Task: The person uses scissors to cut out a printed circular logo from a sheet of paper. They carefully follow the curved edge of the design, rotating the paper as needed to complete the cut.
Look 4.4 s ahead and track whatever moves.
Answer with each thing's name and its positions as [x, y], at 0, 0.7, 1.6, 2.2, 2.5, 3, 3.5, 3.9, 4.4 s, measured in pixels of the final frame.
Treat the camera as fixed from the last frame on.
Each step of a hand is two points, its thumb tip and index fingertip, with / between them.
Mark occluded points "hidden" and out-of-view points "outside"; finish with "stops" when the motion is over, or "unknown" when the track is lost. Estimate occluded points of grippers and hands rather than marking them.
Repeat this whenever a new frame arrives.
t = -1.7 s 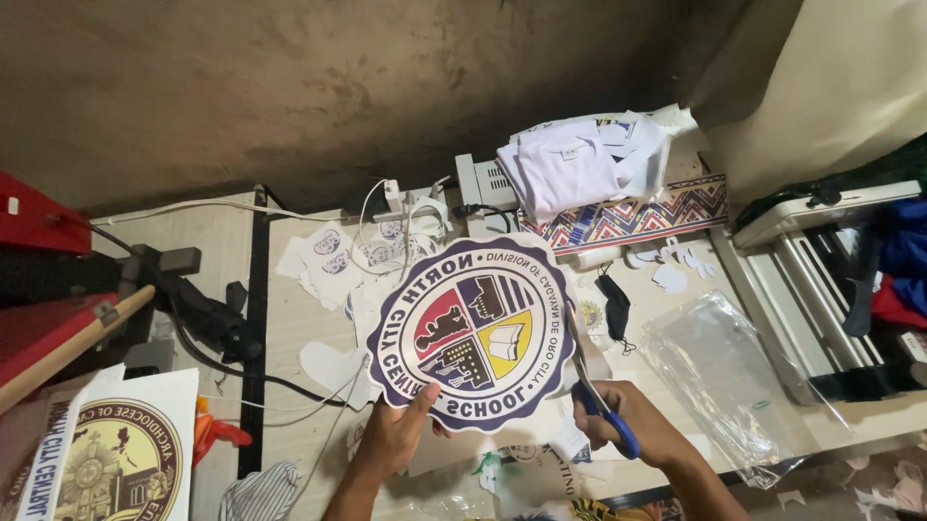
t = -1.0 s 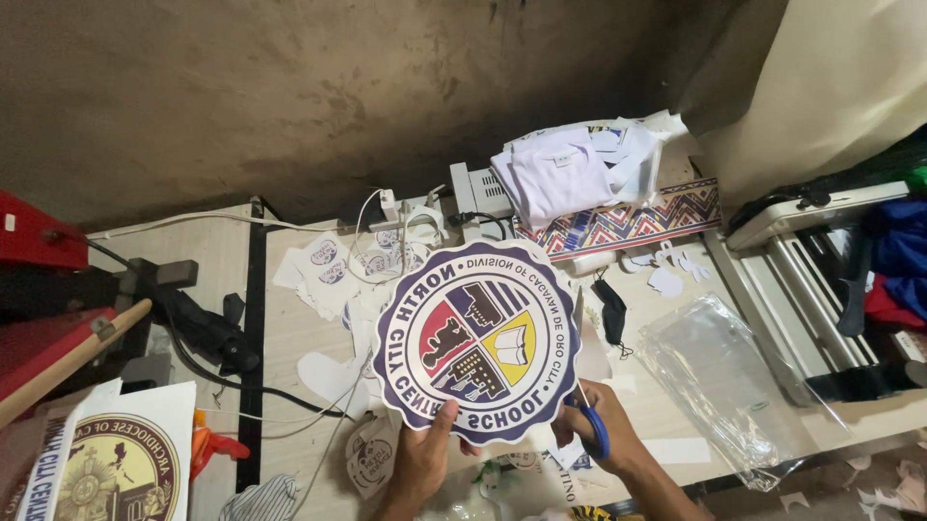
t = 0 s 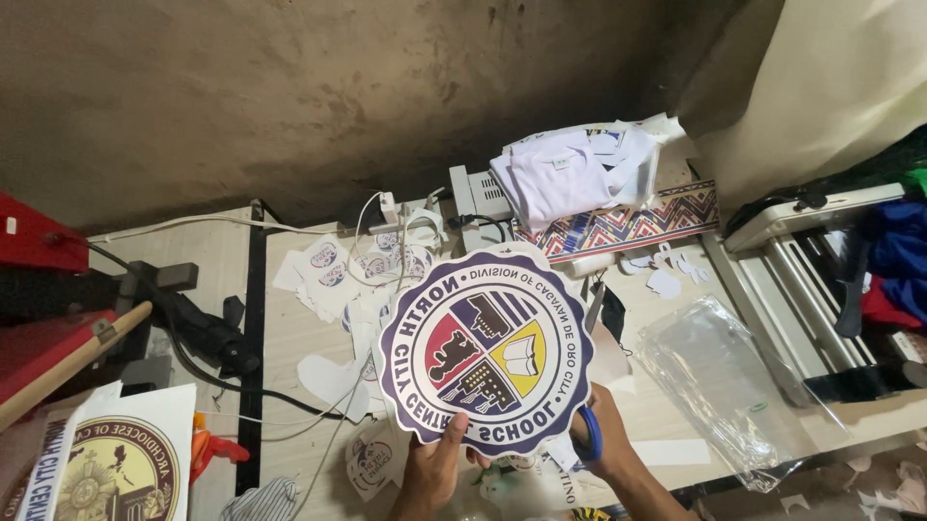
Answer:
blue-handled scissors: [588, 412] [593, 389] [600, 393] [591, 394] [594, 408] [593, 406] [606, 399] [613, 389] [598, 353]
round scalloped school logo cutout: [484, 352] [467, 343] [459, 350] [465, 358] [475, 361] [472, 361] [465, 362] [462, 362] [497, 376]
left hand: [461, 414]/[480, 421] [430, 397]/[442, 398] [407, 397]/[424, 394] [416, 404]/[429, 399] [432, 410]/[444, 407] [425, 408]/[437, 406] [412, 404]/[425, 394] [409, 402]/[425, 400] [422, 398]/[445, 391]
right hand: [548, 403]/[544, 395] [583, 417]/[589, 421] [603, 432]/[608, 435] [581, 426]/[586, 428] [564, 421]/[566, 429] [566, 417]/[567, 426] [597, 431]/[606, 436] [605, 423]/[625, 434] [566, 383]/[571, 384]

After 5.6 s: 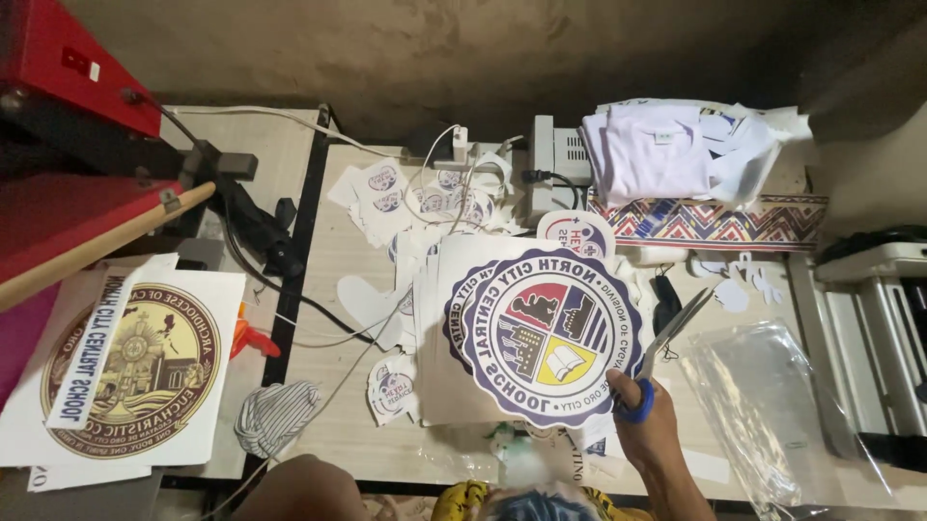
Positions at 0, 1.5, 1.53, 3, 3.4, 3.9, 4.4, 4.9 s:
blue-handled scissors: [650, 355] [617, 352] [617, 355] [635, 396] [641, 397] [629, 393] [629, 393] [643, 377]
round scalloped school logo cutout: [550, 333] [498, 340] [492, 338] [143, 341] stops
white sheet printed with school logo: [452, 326] [452, 326] [452, 326] [512, 331] [522, 322] [528, 323] [557, 327] [582, 286]
left hand: [483, 363]/[478, 322] [450, 363]/[457, 350] [449, 361]/[456, 347] [469, 295]/[456, 280] [470, 269]/[448, 254] [460, 262]/[451, 265] [481, 262]/[487, 250] [405, 225]/[408, 224]
right hand: [618, 372]/[604, 375] [584, 374]/[586, 381] [588, 374]/[588, 376] [609, 408]/[604, 417] [613, 412]/[606, 417] [605, 409]/[600, 415] [602, 409]/[599, 414] [622, 382]/[602, 380]

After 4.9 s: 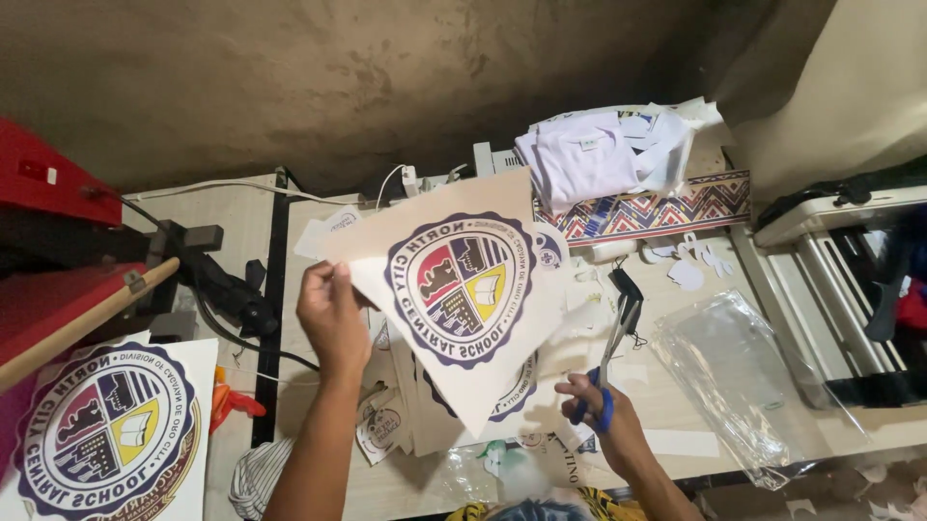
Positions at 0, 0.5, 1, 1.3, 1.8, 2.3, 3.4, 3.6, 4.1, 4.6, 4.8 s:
blue-handled scissors: [603, 370] [609, 326] [640, 300] [648, 262] [577, 391] [575, 378] [580, 368] [581, 361] [585, 369] [588, 396] [590, 399]
white sheet printed with school logo: [461, 287] [483, 297] [503, 342] [502, 328] [453, 279] [469, 279] [478, 292] [474, 288] [474, 290] [480, 303] [487, 302]
left hand: [346, 268]/[350, 267] [364, 346]/[367, 329] [406, 390]/[433, 369] [428, 382]/[437, 376] [412, 372]/[415, 362] [423, 381]/[430, 370] [425, 387]/[435, 375] [426, 388]/[437, 378] [440, 402]/[448, 388] [466, 419]/[462, 391] [469, 412]/[462, 387]
right hand: [583, 378]/[569, 381] [571, 349]/[574, 360] [614, 334]/[607, 316] [620, 293]/[632, 276] [559, 430]/[559, 414] [554, 416]/[556, 412] [556, 411]/[557, 405] [556, 406]/[557, 402] [560, 401]/[555, 399] [546, 394]/[540, 380] [545, 395]/[542, 377]

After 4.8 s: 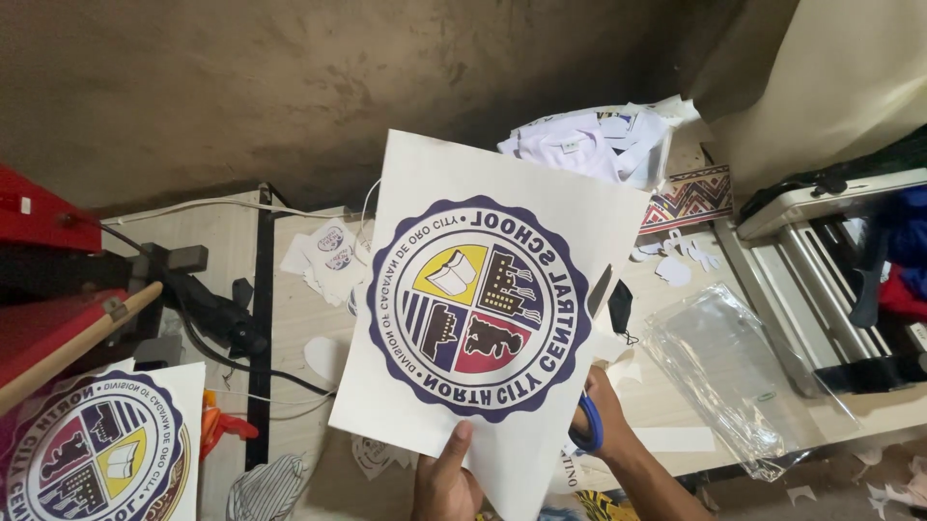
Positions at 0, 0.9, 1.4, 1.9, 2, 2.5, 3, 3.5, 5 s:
blue-handled scissors: [587, 398] [592, 398] [592, 360] [601, 368] [604, 373] [602, 373] [599, 370] [597, 367] [615, 392]
white sheet printed with school logo: [477, 308] [476, 314] [465, 296] [449, 293] [448, 297] [453, 291] [464, 306] [466, 304] [481, 316]
left hand: [466, 420]/[458, 395] [470, 431]/[463, 405] [438, 412]/[446, 395] [404, 405]/[411, 388] [394, 405]/[403, 388] [393, 404]/[400, 387] [393, 404]/[401, 387] [401, 407]/[409, 397] [433, 419]/[435, 392]
right hand: [541, 397]/[537, 379] [551, 384]/[543, 378] [566, 394]/[572, 403] [587, 404]/[601, 417] [592, 406]/[606, 418] [592, 420]/[603, 421] [589, 413]/[594, 410] [586, 411]/[592, 417] [582, 411]/[582, 415]

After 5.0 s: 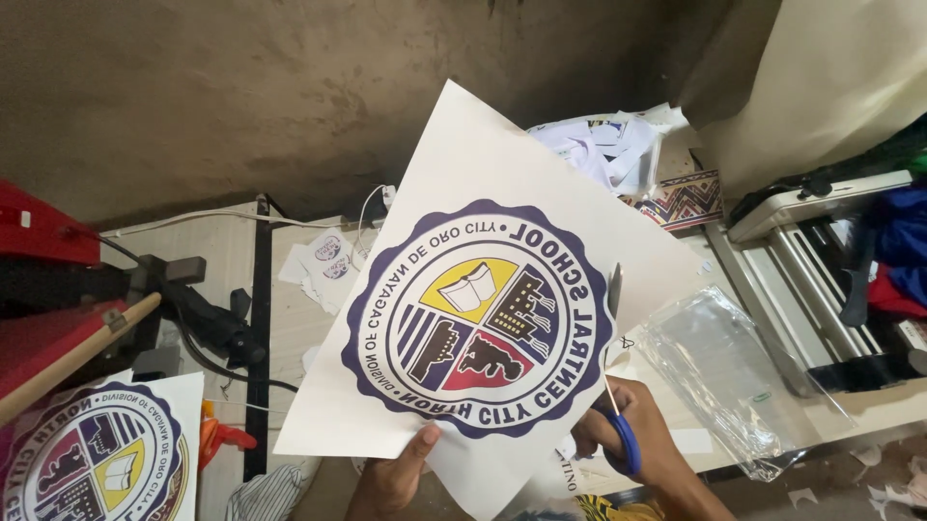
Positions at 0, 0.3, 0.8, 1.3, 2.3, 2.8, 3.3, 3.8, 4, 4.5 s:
blue-handled scissors: [610, 394] [603, 375] [593, 376] [589, 371] [586, 386] [583, 386] [591, 409] [597, 398] [600, 386] [616, 389]
white sheet printed with school logo: [477, 321] [462, 311] [466, 307] [469, 318] [468, 341] [474, 342] [489, 350] [482, 347] [475, 345] [467, 346]
left hand: [430, 425]/[432, 397] [403, 421]/[410, 403] [391, 402]/[398, 394] [390, 408]/[400, 396] [386, 405]/[400, 394] [395, 412]/[410, 405] [419, 429]/[425, 405] [406, 420]/[418, 405] [394, 417]/[407, 405] [376, 406]/[391, 392]
right hand: [578, 413]/[577, 418] [585, 411]/[597, 423] [573, 415]/[584, 424] [573, 409]/[576, 411] [587, 432]/[594, 431] [571, 420]/[577, 428] [559, 416]/[553, 420] [575, 421]/[581, 432] [589, 420]/[599, 433] [616, 428]/[632, 436]

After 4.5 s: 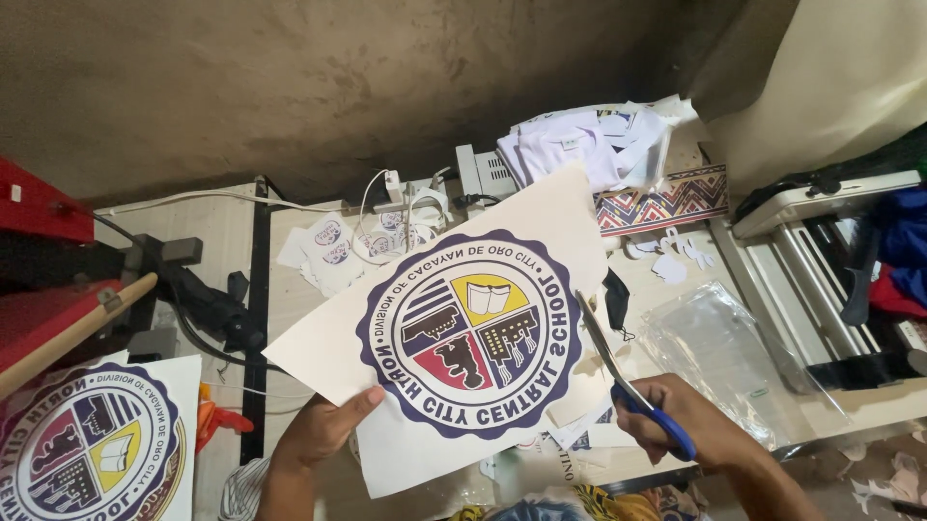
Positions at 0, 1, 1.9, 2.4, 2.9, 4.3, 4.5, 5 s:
blue-handled scissors: [618, 379] [588, 375] [596, 379] [595, 374] [593, 380] [600, 379] [598, 374] [611, 378]
white sheet printed with school logo: [471, 331] [467, 304] [488, 315] [484, 315] [484, 320] [483, 322] [482, 322] [474, 319]
left hand: [378, 387]/[392, 374] [422, 403]/[449, 351] [441, 390]/[453, 392] [449, 399]/[459, 392] [459, 411]/[470, 401] [431, 399]/[430, 370] [428, 401]/[431, 377] [415, 390]/[419, 372]
right hand: [617, 417]/[632, 425] [583, 413]/[596, 418] [586, 421]/[585, 415] [586, 416]/[588, 419] [571, 408]/[577, 422] [579, 413]/[579, 412] [580, 411]/[582, 412] [608, 420]/[616, 422]

